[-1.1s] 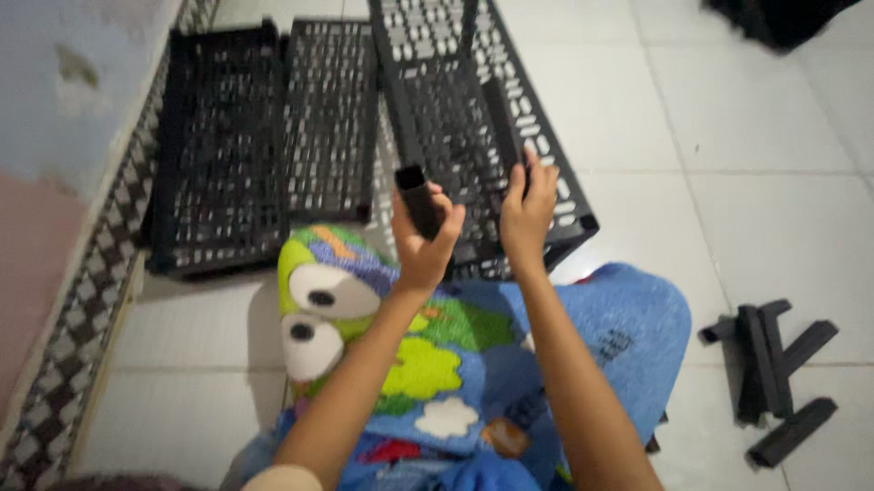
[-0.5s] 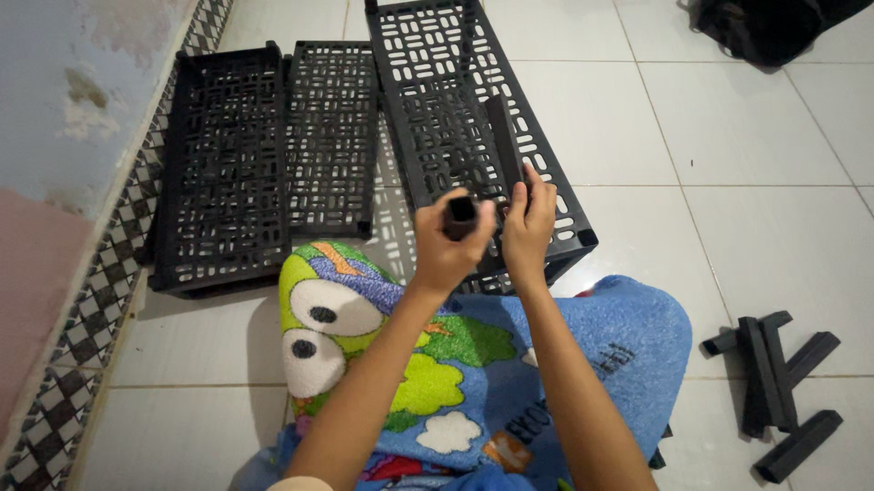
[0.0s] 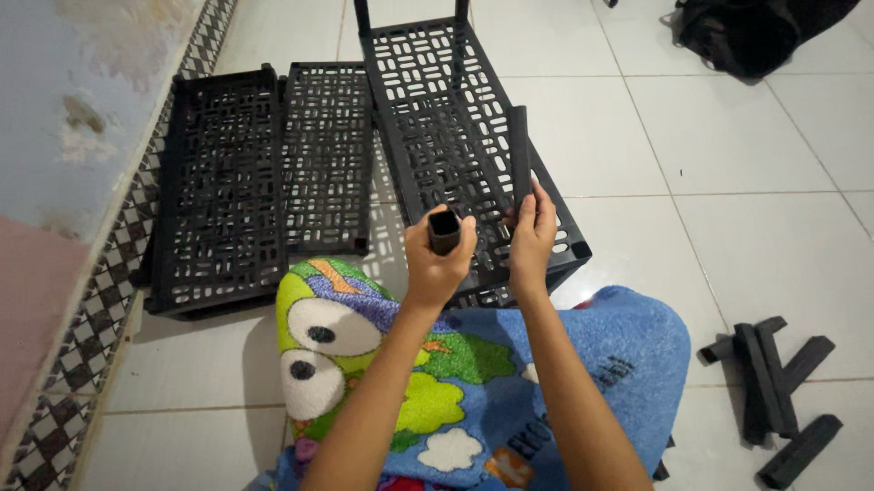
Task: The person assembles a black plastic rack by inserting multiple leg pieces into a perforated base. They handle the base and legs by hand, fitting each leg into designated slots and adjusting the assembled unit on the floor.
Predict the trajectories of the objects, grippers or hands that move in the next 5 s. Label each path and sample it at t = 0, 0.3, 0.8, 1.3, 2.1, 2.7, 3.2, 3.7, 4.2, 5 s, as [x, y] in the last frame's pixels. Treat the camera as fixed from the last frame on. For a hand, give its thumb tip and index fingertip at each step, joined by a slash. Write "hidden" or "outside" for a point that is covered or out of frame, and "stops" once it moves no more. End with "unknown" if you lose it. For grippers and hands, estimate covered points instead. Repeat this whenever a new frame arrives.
black perforated rack base with legs: [462, 147] [462, 147] [456, 146] [465, 134] [469, 117] [480, 103] [480, 116] [503, 131] [580, 186] [552, 182]
black plastic leg tube: [442, 236] [453, 240] [409, 216] [352, 177] [358, 185] [358, 185] [358, 185] [374, 184] [419, 66] [376, 73]
black plastic leg tube: [520, 164] [534, 161] [569, 189] [561, 215] [531, 216] [516, 199] [530, 215] [534, 229] [388, 163] [359, 179]
left hand: [474, 219]/[460, 242] [483, 222]/[466, 241] [440, 212]/[429, 225] [377, 160]/[372, 184] [496, 186]/[482, 173] [567, 186]/[549, 181] [574, 203]/[557, 194] [580, 233]/[553, 233] [411, 130]/[403, 161] [385, 155]/[373, 179]
right hand: [529, 195]/[528, 179] [540, 195]/[538, 178] [559, 203]/[556, 201] [542, 202]/[550, 205] [503, 209]/[517, 215] [492, 223]/[515, 199] [504, 221]/[514, 208] [506, 235]/[514, 220] [510, 258]/[536, 209] [490, 264]/[510, 212]

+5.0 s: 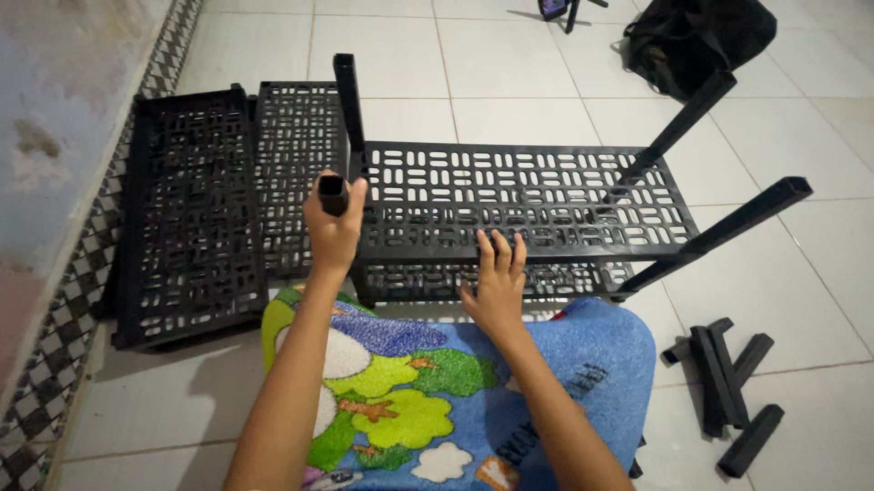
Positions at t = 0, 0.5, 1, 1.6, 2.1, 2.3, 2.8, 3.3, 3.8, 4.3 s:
black plastic leg tube: [336, 207] [331, 238] stops
black perforated shelf panel: [300, 177] [300, 177] [300, 177] [300, 177] [300, 177] [299, 183] [286, 165] [185, 141] [282, 5] [552, 113]
stack of black perforated shelves: [191, 215] [191, 215] [191, 215] [171, 219] [156, 226] stops
left hand: [361, 184]/[349, 206] [289, 267]/[282, 263] [243, 305]/[232, 298] [239, 324]/[220, 314] [278, 279]/[284, 287] [278, 273]/[287, 274] [260, 215]/[258, 219] [88, 173]/[75, 170] outside/[46, 112] [233, 151]/[263, 142]
right hand: [464, 285]/[482, 235] [463, 288]/[482, 245] [456, 288]/[475, 247] [454, 290]/[472, 249] [457, 285]/[471, 248] [457, 285]/[472, 249] [460, 286]/[475, 249] [458, 309]/[474, 254] [449, 245]/[433, 181] [552, 184]/[539, 167]

